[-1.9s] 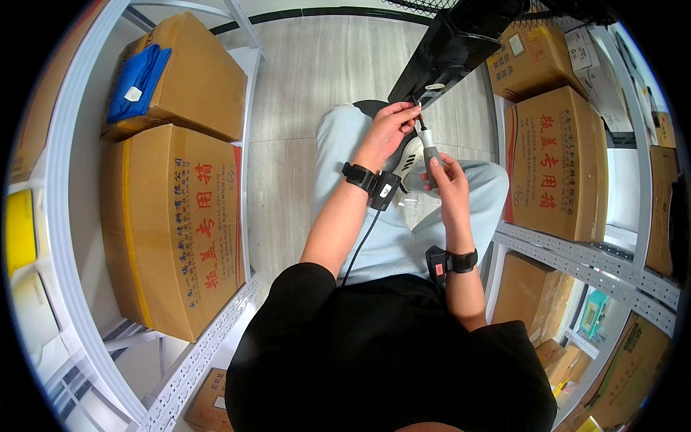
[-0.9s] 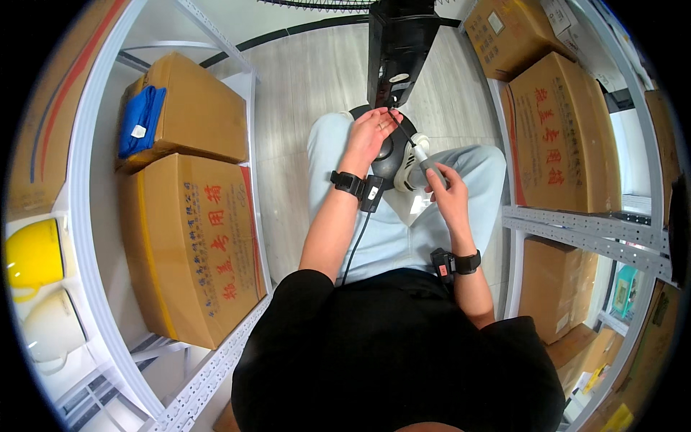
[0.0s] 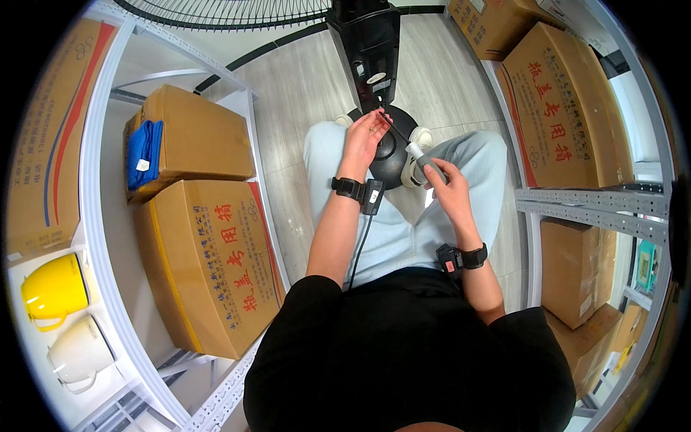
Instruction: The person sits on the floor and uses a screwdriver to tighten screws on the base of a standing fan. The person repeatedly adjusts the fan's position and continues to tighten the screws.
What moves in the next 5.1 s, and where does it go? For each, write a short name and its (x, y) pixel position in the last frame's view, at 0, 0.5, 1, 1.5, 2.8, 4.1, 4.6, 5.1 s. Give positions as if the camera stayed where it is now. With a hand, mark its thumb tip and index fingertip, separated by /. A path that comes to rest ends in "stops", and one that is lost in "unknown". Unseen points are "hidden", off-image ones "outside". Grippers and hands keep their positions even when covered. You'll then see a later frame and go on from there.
grey and white screwdriver: (416, 152) (417, 152) (428, 152) (441, 147) (426, 101) (430, 99) stops
left hand: (371, 111)/(379, 113) (374, 112)/(379, 110) (381, 115)/(387, 115) (393, 104)/(400, 105) (396, 64)/(406, 62) (399, 62)/(404, 59) (402, 61)/(407, 61) (404, 62)/(411, 65)
right hand: (427, 168)/(428, 162) (428, 168)/(430, 162) (441, 168)/(447, 156) (453, 170)/(463, 153) (443, 111)/(434, 109) (442, 124)/(453, 110) (437, 128)/(450, 112) (444, 125)/(459, 107)

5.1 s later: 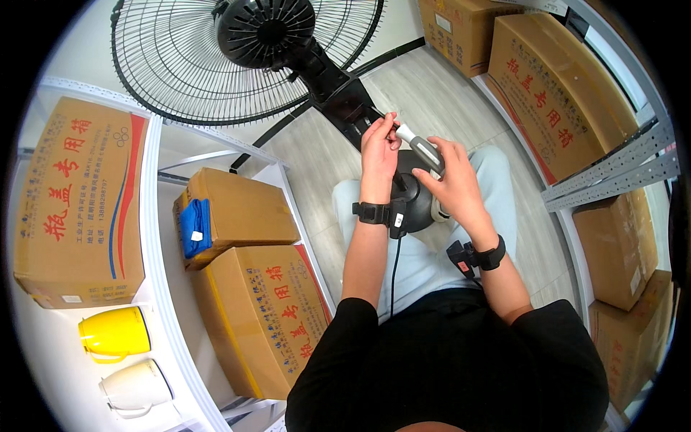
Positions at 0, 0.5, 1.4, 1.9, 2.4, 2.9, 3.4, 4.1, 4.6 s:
left hand: (386, 113)/(393, 114) (388, 113)/(389, 119) (385, 112)/(386, 118) (385, 111)/(384, 119) (386, 111)/(385, 118) (385, 112)/(385, 118) (381, 117)/(386, 121) (390, 173)/(393, 167) (386, 171)/(389, 165)
right hand: (427, 157)/(435, 137) (426, 158)/(438, 138) (426, 158)/(435, 144) (425, 160)/(434, 143) (422, 155)/(431, 136) (421, 155)/(431, 135) (419, 151)/(429, 133) (417, 151)/(425, 138) (414, 147)/(419, 138)

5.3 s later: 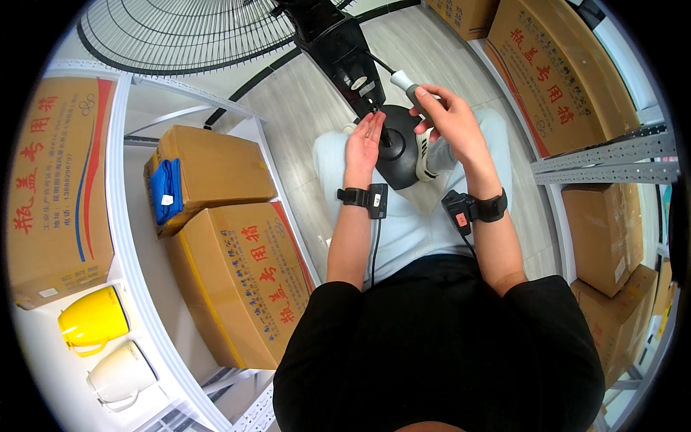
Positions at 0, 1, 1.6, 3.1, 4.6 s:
grey and white screwdriver: (406, 84) (407, 83) (429, 121) (417, 124) (377, 116)
left hand: (366, 121)/(371, 115) (366, 123)/(369, 120) (360, 120)/(364, 117) (350, 80)/(363, 77) (350, 85)/(358, 81)
right hand: (418, 92)/(415, 89) (418, 97)/(425, 82) (440, 134)/(444, 123) (431, 146)/(436, 125) (395, 132)/(403, 113)

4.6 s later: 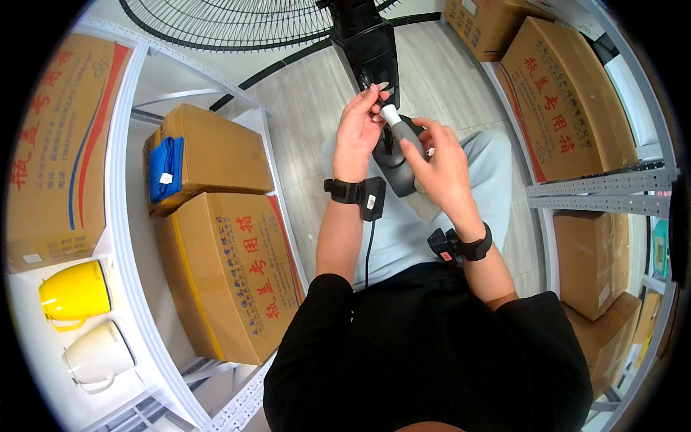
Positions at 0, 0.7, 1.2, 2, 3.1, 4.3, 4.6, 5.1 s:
grey and white screwdriver: (395, 122) (401, 118) (397, 119) (405, 123) (394, 120) (408, 119) (418, 134) (439, 142)
left hand: (371, 88)/(379, 85) (379, 93)/(386, 86) (376, 92)/(381, 92) (382, 96)/(387, 94) (365, 94)/(373, 89) (372, 115)/(375, 104) (363, 112)/(371, 112) (372, 116)/(378, 116)
right hand: (410, 139)/(420, 123) (415, 138)/(424, 123) (409, 141)/(415, 126) (413, 149)/(429, 126) (403, 145)/(415, 118) (412, 137)/(420, 126) (427, 155)/(429, 144) (444, 160)/(448, 150)

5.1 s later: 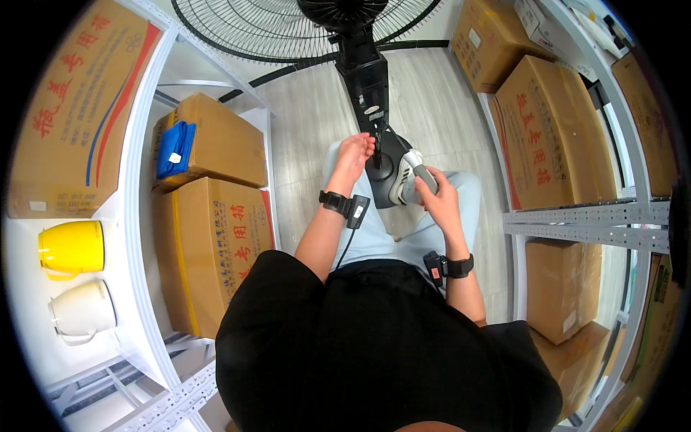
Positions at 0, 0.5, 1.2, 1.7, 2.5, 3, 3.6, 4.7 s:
grey and white screwdriver: (415, 163) (416, 163) (422, 166) (418, 143) (403, 122) (403, 114) (395, 114) (399, 110)
left hand: (363, 133)/(369, 134) (362, 122)/(364, 118) (373, 121)/(379, 118) (369, 86)/(376, 82) (367, 74)/(378, 70) (378, 80)/(386, 75) stops
right hand: (416, 179)/(422, 171) (419, 180)/(426, 169) (426, 186)/(433, 170) (424, 171)/(435, 147) (408, 149)/(421, 130) (409, 137)/(419, 120) stops

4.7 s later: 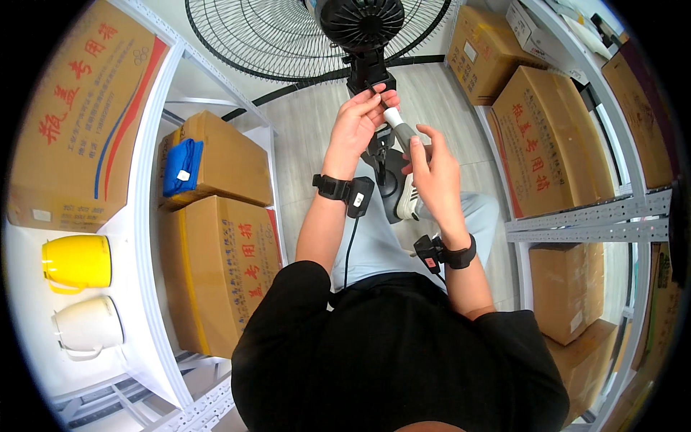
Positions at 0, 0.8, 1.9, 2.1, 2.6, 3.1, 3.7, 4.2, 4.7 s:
grey and white screwdriver: (396, 122) (397, 124) (399, 125) (400, 124) (404, 121) (397, 120) (400, 122) (432, 131) (421, 122)
left hand: (376, 92)/(383, 88) (376, 95)/(382, 92) (377, 93)/(382, 93) (380, 94)/(387, 90) (384, 95)/(388, 93) (391, 89)/(363, 65) (391, 83)/(360, 69) stops
right hand: (407, 146)/(420, 130) (404, 149)/(423, 127) (404, 149)/(421, 126) (416, 132)/(412, 128) (410, 141)/(422, 126) (401, 139)/(411, 125) (401, 140)/(412, 128) (436, 151)/(446, 136) (422, 144)/(432, 126)

